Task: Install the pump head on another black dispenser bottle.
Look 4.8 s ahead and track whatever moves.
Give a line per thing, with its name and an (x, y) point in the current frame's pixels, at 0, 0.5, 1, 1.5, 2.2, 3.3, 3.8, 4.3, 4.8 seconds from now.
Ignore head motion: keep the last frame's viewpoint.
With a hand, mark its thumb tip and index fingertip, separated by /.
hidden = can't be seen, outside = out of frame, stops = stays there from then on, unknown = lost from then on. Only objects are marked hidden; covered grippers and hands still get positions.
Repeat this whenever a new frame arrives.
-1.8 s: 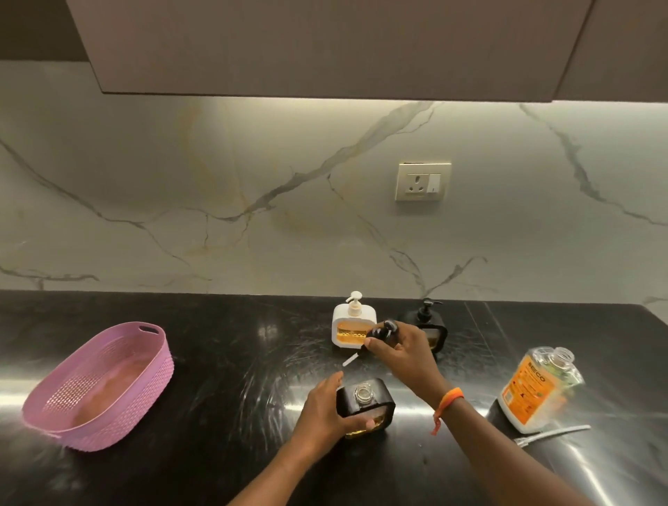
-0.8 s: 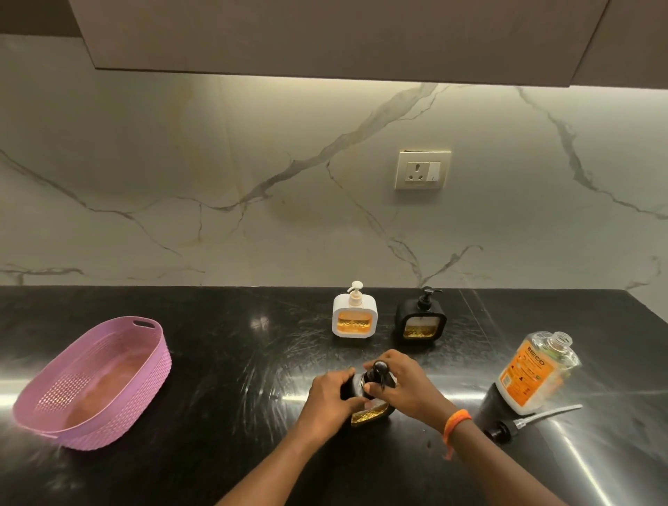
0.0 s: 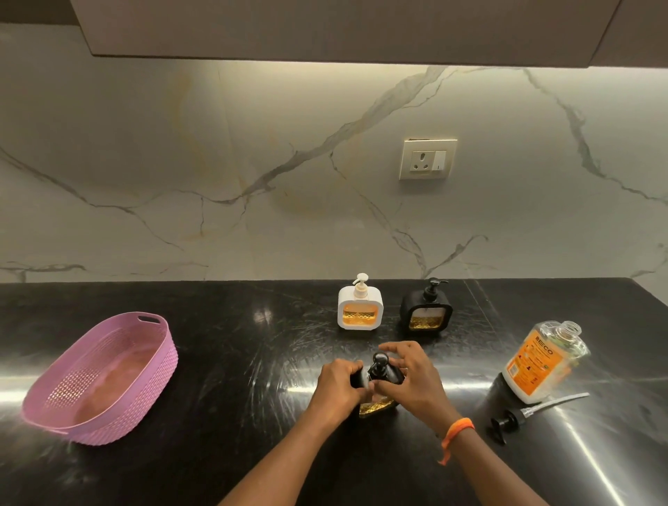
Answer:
left hand: (377, 395)/(371, 373) (380, 396)/(375, 382) (380, 395)/(375, 375) (378, 395)/(372, 387) (381, 397)/(372, 386) (377, 393)/(368, 386) (375, 391)/(373, 380) stops
right hand: (371, 384)/(379, 354) (371, 376)/(379, 354) (370, 377)/(381, 356) (367, 379)/(384, 365) (369, 378)/(384, 367) (365, 376)/(382, 371) (364, 373)/(384, 374) (372, 381)/(375, 367) (369, 377)/(377, 365)

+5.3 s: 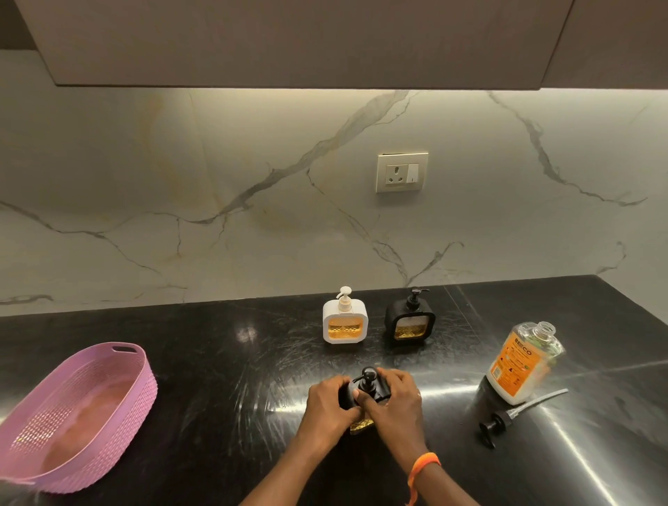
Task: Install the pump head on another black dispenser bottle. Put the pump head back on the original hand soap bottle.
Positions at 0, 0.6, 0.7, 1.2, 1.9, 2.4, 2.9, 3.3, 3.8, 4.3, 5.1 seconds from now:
black square dispenser bottle: (361, 408) (317, 365) (303, 352) (272, 321) (268, 320) (275, 327) stops
black dispenser pump head: (368, 379) (321, 338) (306, 326) (273, 298) stops
clear hand soap bottle with orange label: (524, 363) (524, 363) (524, 363) (524, 363) (524, 363) (524, 363) (524, 363) (522, 363) (514, 361) (450, 344) (402, 345)
black soap pump with long tube: (506, 417) (506, 417) (506, 417) (506, 417) (506, 417) (506, 417) (506, 417) (521, 408) (522, 412) (556, 336) (525, 277)
left hand: (364, 410)/(361, 385) (313, 363)/(316, 348) (300, 351)/(305, 335) (265, 318)/(269, 296) (268, 327)/(256, 291) (337, 293)/(300, 245) (485, 347)/(466, 292) (559, 377)/(514, 312) (548, 369)/(521, 325) (482, 354)/(453, 308) (427, 354)/(398, 309)
right hand: (357, 392)/(377, 368) (311, 349)/(319, 335) (301, 338)/(307, 326) (280, 312)/(281, 300) (279, 316)/(286, 298) (351, 340)/(356, 325) (477, 398)/(466, 385) (501, 420)/(494, 405) (512, 429)/(501, 400) (563, 341)/(581, 328) (525, 282)/(541, 271)

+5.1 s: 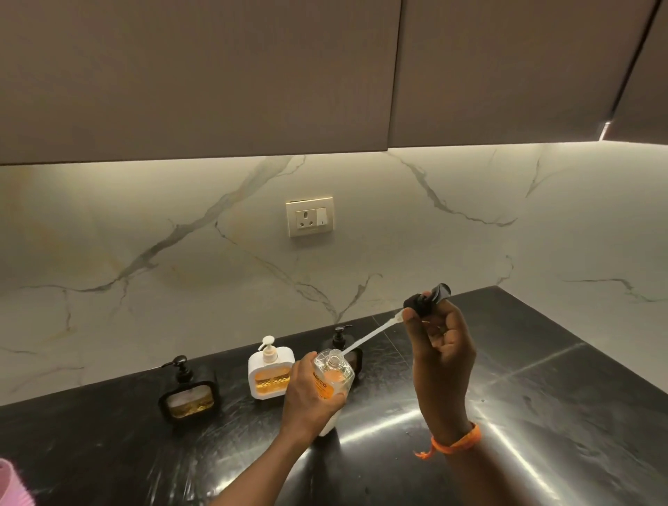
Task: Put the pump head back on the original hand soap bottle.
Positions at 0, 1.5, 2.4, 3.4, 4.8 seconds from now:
clear hand soap bottle with orange label: (330, 388) (323, 418) (316, 439) stops
black soap pump with long tube: (417, 306) (332, 379) (315, 391) stops
left hand: (349, 395)/(318, 352) (348, 420)/(308, 375) (336, 425)/(307, 375) (333, 435)/(301, 379) (331, 439)/(300, 382)
right hand: (409, 314)/(420, 301) (316, 392)/(326, 372) (298, 404)/(319, 379) (291, 414)/(310, 386) (296, 410)/(309, 390)

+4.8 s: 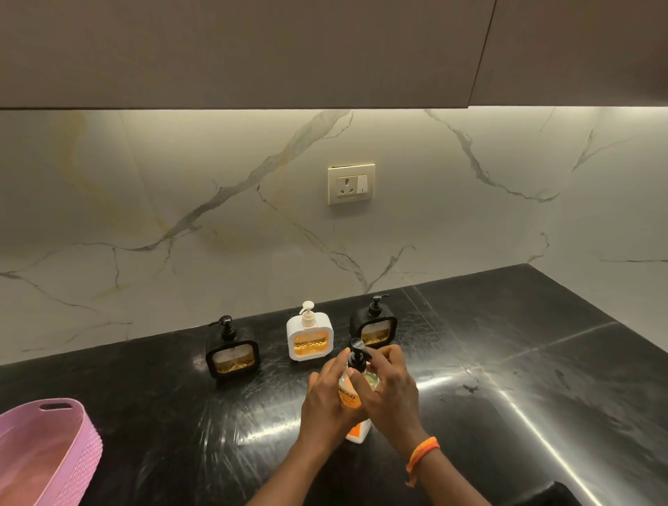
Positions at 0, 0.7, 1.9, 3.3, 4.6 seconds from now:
right hand: (347, 370)/(358, 352) (344, 367)/(362, 358) (345, 369)/(360, 353) (347, 369)/(361, 355) (354, 401)/(372, 361)

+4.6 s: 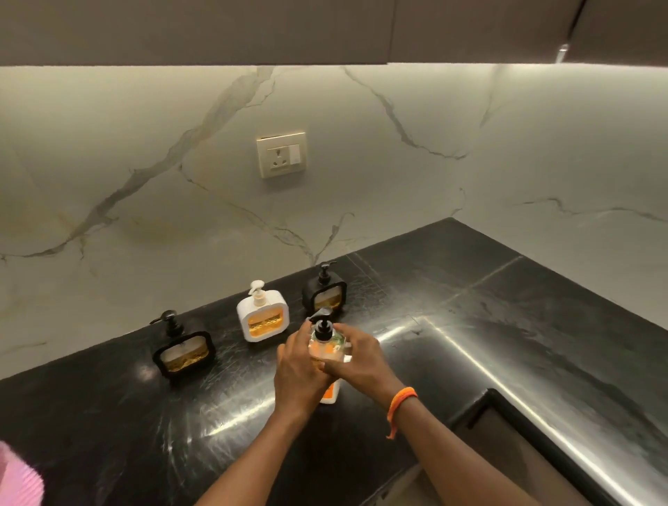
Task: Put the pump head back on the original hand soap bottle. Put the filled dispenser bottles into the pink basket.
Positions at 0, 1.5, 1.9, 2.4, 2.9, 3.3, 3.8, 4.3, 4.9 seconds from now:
clear hand soap bottle with orange label: (327, 360) outside (664, 414) (664, 414) (664, 414) hidden hidden hidden hidden
black soap pump with long tube: (324, 328) outside outside outside outside hidden hidden hidden hidden
left hand: (344, 362)/(312, 321) (666, 413)/outside (638, 401)/(622, 350) (580, 356)/(559, 309) (445, 322)/(423, 281) (335, 325)/(319, 294) (305, 311)/(292, 292) (322, 306)/(308, 289) (313, 308)/(300, 291)
right hand: (317, 363)/(329, 323) outside outside (659, 347)/outside (493, 315)/(517, 278) (370, 317)/(386, 282) (330, 304)/(333, 276) (336, 298)/(337, 275) (337, 298)/(337, 275)

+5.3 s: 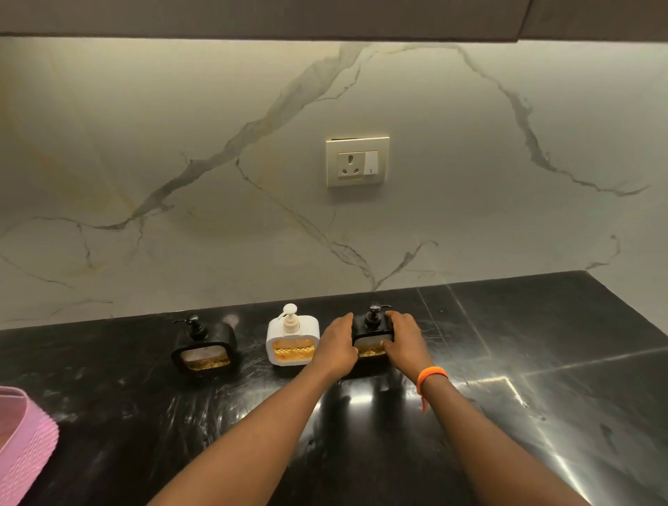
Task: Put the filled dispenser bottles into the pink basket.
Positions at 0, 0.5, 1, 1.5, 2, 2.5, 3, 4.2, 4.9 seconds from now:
black square dispenser bottle with pump: (373, 337) (372, 339) (374, 336) (374, 312) (343, 311) (261, 339) (162, 364) (11, 413) (25, 402)
left hand: (356, 347)/(352, 312) (353, 339)/(359, 316) (355, 337)/(363, 312) (354, 315)/(363, 296) (314, 317)/(322, 297) (209, 352)/(223, 320) (62, 392)/(78, 359) outside outside
right hand: (387, 339)/(385, 314) (393, 334)/(382, 315) (397, 334)/(385, 314) (397, 309)/(386, 283) (359, 316)/(348, 286) (263, 348)/(253, 310) (124, 391)/(125, 342) outside outside

